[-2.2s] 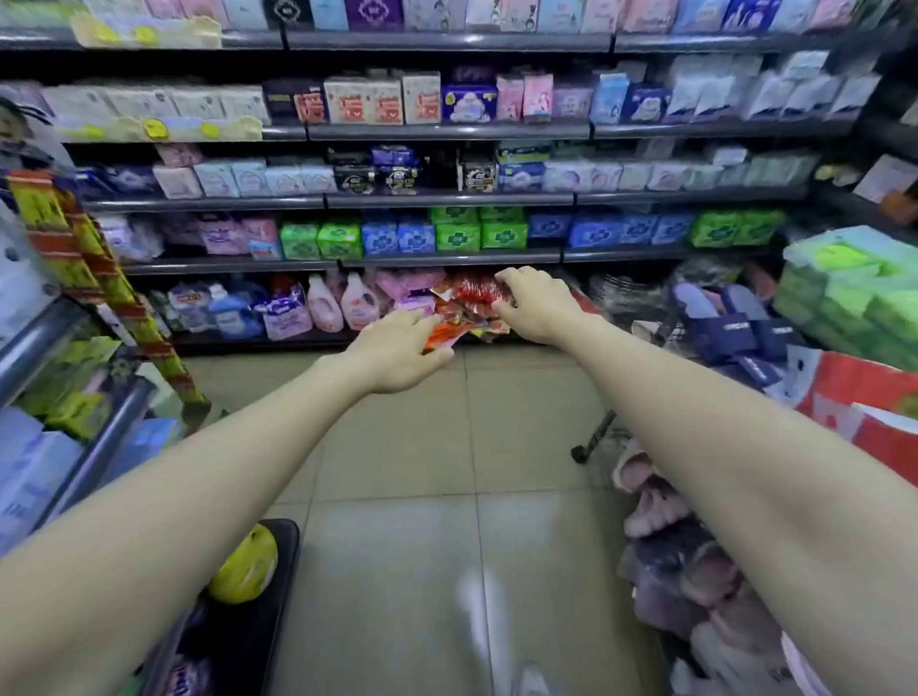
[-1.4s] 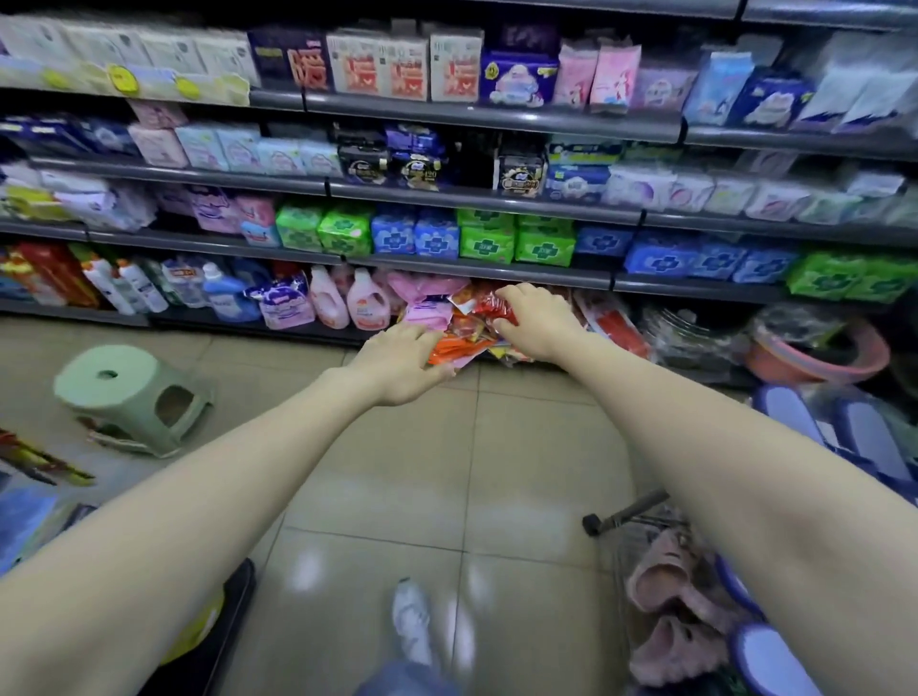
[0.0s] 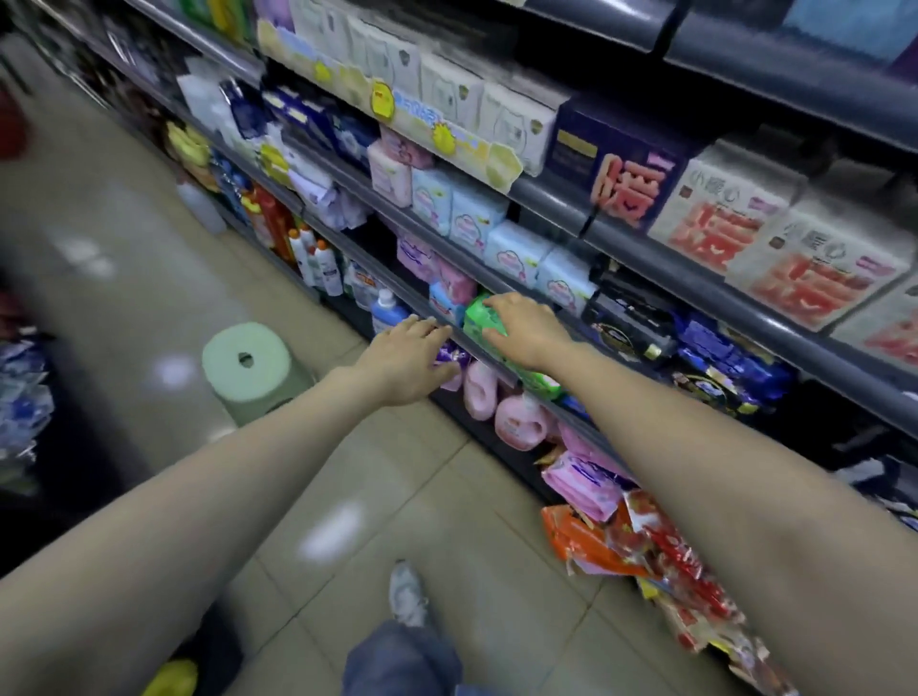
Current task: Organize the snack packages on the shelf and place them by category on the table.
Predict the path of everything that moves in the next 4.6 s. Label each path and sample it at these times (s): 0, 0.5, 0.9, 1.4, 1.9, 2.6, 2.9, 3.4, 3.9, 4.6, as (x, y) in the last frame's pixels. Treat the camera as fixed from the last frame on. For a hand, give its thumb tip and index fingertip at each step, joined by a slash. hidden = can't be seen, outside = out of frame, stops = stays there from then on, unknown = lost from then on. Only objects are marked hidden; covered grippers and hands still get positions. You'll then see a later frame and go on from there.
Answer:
left hand: (458, 361)/(448, 319) (332, 243)/(323, 219) (236, 197)/(218, 184) (81, 196)/(59, 189) (5, 186)/outside outside outside outside outside (21, 401)/(0, 412)
right hand: (483, 328)/(487, 301) (350, 224)/(353, 207) (254, 184)/(249, 173) (96, 180)/(86, 169) (20, 164)/(10, 157) outside outside outside outside (17, 386)/(2, 391)

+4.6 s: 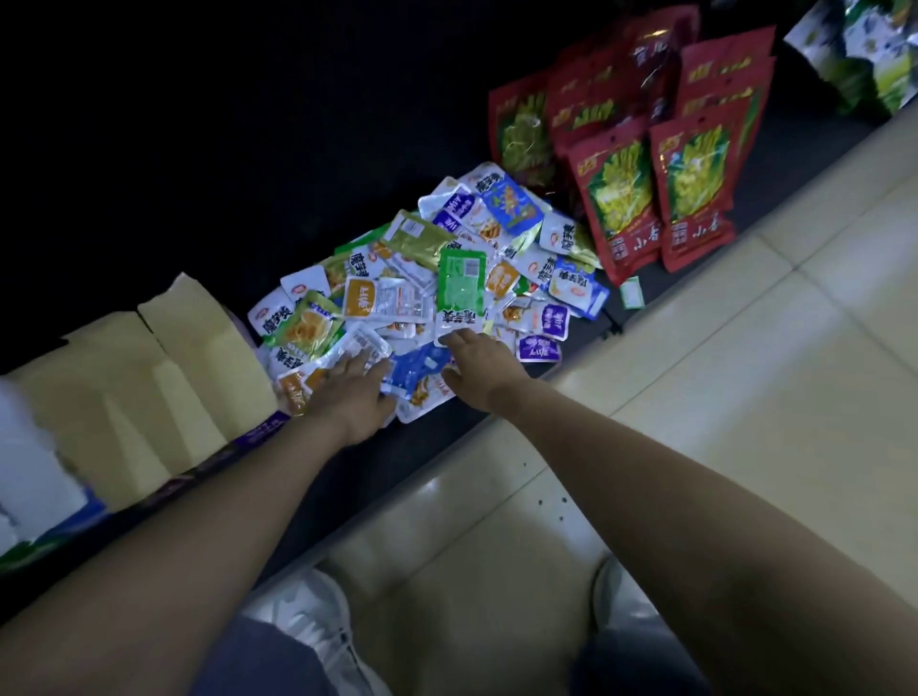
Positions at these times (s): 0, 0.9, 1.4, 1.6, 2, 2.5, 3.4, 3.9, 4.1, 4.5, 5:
green konjac snack packet: (460, 287) (460, 287) (459, 307) (474, 314) (474, 332) (465, 334) (382, 385) (329, 428) (292, 477) (224, 536) (176, 549)
green konjac snack packet: hidden hidden (371, 301) (371, 301) (371, 301) (371, 301) (371, 301) (371, 301) (369, 319) (304, 417) (240, 513)
orange and silver snack packet: (384, 299) (384, 299) (383, 323) (391, 332) (394, 367) (408, 395) (333, 483) stops
left hand: (396, 390)/(387, 349) (370, 390)/(370, 378) (369, 380)/(355, 336) (362, 379)/(341, 345) (366, 391)/(362, 364) (395, 398)/(396, 353) (355, 403)/(345, 385) (312, 438)/(305, 427) (273, 482)/(267, 476) (190, 562)/(182, 540) (237, 590)/(248, 537)
right hand: (443, 365)/(443, 331) (423, 359)/(429, 345) (410, 353)/(413, 325) (419, 366)/(421, 341) (421, 395)/(418, 340) (440, 381)/(448, 321) (384, 344)/(380, 321) (362, 348)/(357, 311) (367, 352)/(368, 322) (290, 469)/(290, 469) (284, 543)/(259, 505)

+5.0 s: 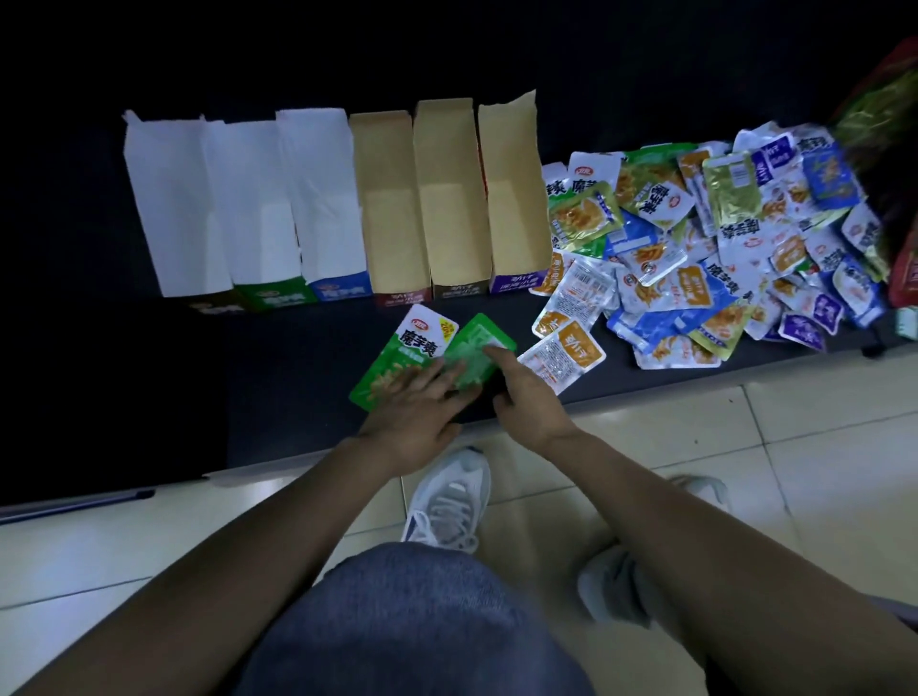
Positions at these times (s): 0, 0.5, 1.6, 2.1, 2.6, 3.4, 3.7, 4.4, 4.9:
green konjac snack packet: (404, 354) (289, 366) (275, 365) stops
green konjac snack packet: (476, 349) (333, 399) (314, 409) stops
orange and silver snack packet: (559, 357) (538, 373) (579, 369) stops
orange and white snack packet: (664, 290) (664, 290) (689, 304) (771, 274) (777, 309) stops
blue konjac snack packet: (653, 324) (653, 324) (653, 324) (709, 304) (629, 303) (609, 323) (611, 310) (484, 338) (411, 346)
blue konjac snack packet: hidden hidden hidden hidden (707, 316) (703, 295) (656, 319) (521, 357) (461, 355)
blue konjac snack packet: hidden hidden hidden hidden hidden hidden (698, 305) (637, 344) (611, 347)
left hand: (457, 415)/(477, 373) (407, 402)/(414, 364) (656, 361)/(649, 308) (657, 318)/(635, 316) (582, 298)/(572, 314) (563, 334)/(560, 323) (616, 335)/(601, 338) (475, 371)/(464, 359) (467, 400)/(469, 360)
right hand: (505, 396)/(486, 352) (533, 362)/(528, 304) (706, 335)/(728, 309) (800, 294)/(799, 315) (689, 352)/(703, 296) (676, 316)/(665, 318) (672, 342)/(663, 318) (640, 334)/(648, 341) (604, 371)/(601, 306)

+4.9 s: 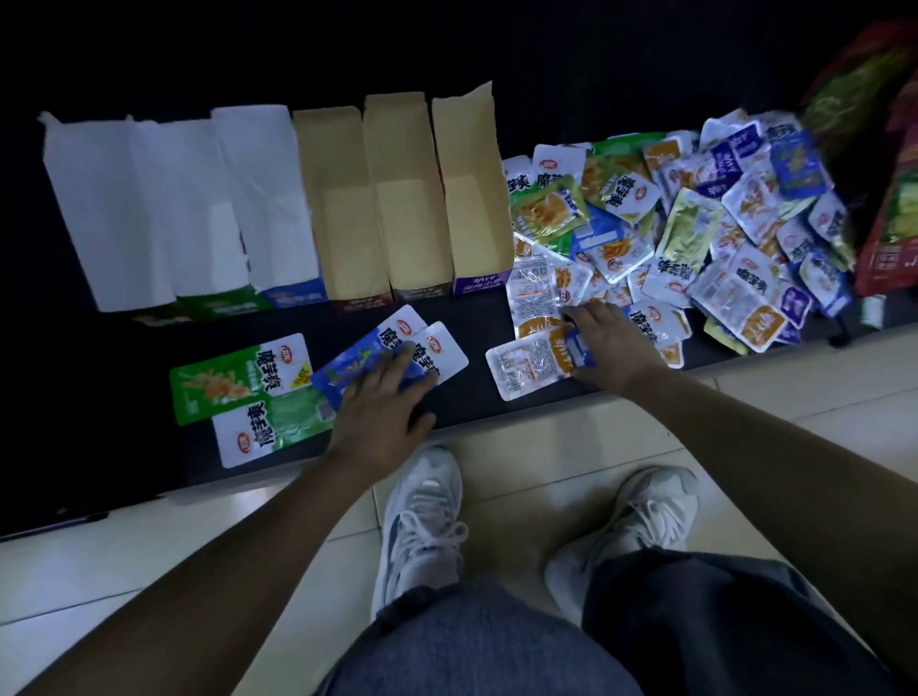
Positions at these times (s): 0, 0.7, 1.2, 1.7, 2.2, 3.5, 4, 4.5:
orange and silver snack packet: (531, 362) (531, 362) (551, 348) (523, 352) (549, 359) (587, 368) stops
blue konjac snack packet: (366, 356) (356, 349) (376, 328) (260, 362) (275, 352) stops
blue konjac snack packet: (419, 363) (376, 374) (413, 353) (283, 377) stops
blue konjac snack packet: (578, 346) (510, 345) (369, 368) (245, 402) (256, 400) stops
gold konjac snack packet: (548, 209) (548, 209) (548, 209) (548, 209) (548, 209) (548, 209) (558, 215) (569, 251)
gold konjac snack packet: (683, 244) (683, 244) (683, 244) (683, 244) (683, 244) hidden (702, 217) (707, 228)
red and white snack packet: hidden hidden hidden hidden hidden (629, 239) (640, 261) (656, 288)
left hand: (430, 407)/(432, 364) (489, 376)/(481, 350) (384, 396)/(379, 342) (334, 427)/(329, 384) (543, 367)/(555, 314) (578, 287)/(570, 244) (571, 271)/(566, 227) (561, 273)/(558, 240)
right hand: (572, 370)/(568, 304) (504, 328)/(502, 322) (475, 374)/(459, 332) (514, 360)/(493, 325) (632, 370)/(642, 325) (667, 241)/(686, 202) (648, 259)/(647, 235) (622, 228)/(615, 206)

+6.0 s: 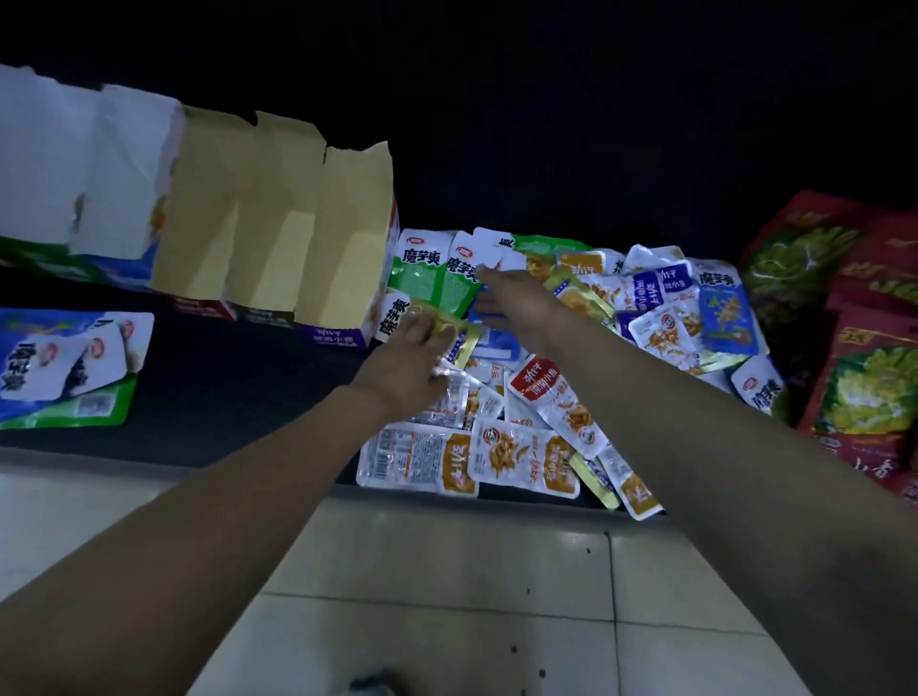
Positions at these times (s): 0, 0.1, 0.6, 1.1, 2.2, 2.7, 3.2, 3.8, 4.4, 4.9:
green konjac snack packet: (465, 273) (455, 275) (457, 272) (492, 309) (430, 303) (348, 347) (349, 325) (192, 352) (37, 340) (88, 350)
green konjac snack packet: (420, 268) (420, 268) (420, 268) (421, 286) hidden hidden (315, 308) (175, 335) (7, 368) (62, 357)
green konjac snack packet: hidden hidden hidden hidden hidden (439, 269) (495, 200) (214, 331) hidden hidden
blue konjac snack packet: hidden hidden hidden hidden hidden (454, 341) (498, 278) (292, 387) (161, 345) (177, 340)
left hand: (447, 374)/(450, 319) (441, 376)/(447, 328) (421, 368)/(421, 341) (448, 326)/(421, 301) (436, 316)/(424, 309) (352, 358)/(343, 350) (345, 336)/(340, 320) (242, 355)/(234, 354) (99, 371)/outside (341, 376)/(330, 382)
right hand: (475, 269)/(486, 281) (463, 264)/(476, 279) (443, 277)/(472, 280) (512, 296)/(519, 274) (457, 272)/(448, 291) (460, 288)/(462, 295) (513, 233)/(515, 241) (290, 320)/(281, 305) (226, 400)/(207, 362) (394, 309)/(390, 324)

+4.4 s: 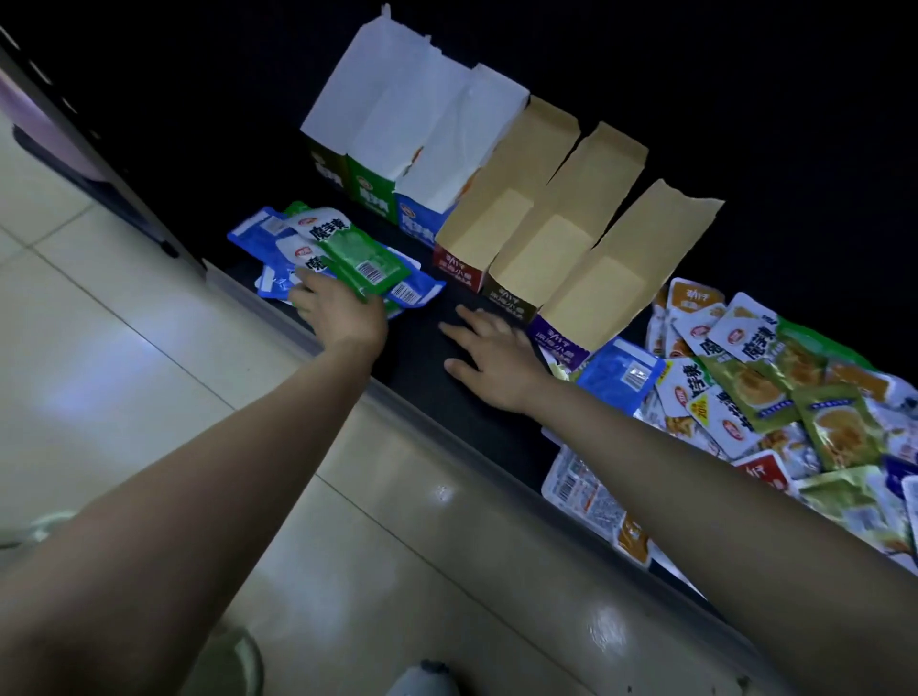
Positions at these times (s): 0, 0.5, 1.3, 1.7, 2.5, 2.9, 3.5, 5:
green konjac snack packet: (349, 250) (399, 278) stops
green konjac snack packet: (316, 261) (359, 270) (359, 270) (359, 270) hidden hidden hidden hidden
blue konjac snack packet: (409, 287) (429, 289) stops
blue konjac snack packet: (617, 377) (613, 404) (583, 378) (473, 349) (384, 244) stops
gold konjac snack packet: hidden hidden hidden hidden (584, 362) (584, 362) (584, 362) (592, 379)
purple-fronted cardboard display box: (624, 276) (624, 276) (624, 276) (624, 276) (624, 276) (624, 276) (635, 260) (620, 263)
left hand: (371, 290)/(297, 275) (561, 384)/(544, 384) (565, 411)/(557, 395) (423, 363)/(412, 358) (549, 378)/(548, 367) (672, 496)/(675, 405) (635, 401)/(626, 345) (652, 386)/(621, 360)
right hand: (447, 357)/(441, 317) (650, 346)/(636, 357) (644, 406)/(640, 406) (513, 345)/(502, 332) (650, 348)/(627, 345) (774, 452)/(776, 409) (749, 413)/(766, 364) (745, 427)/(761, 346)

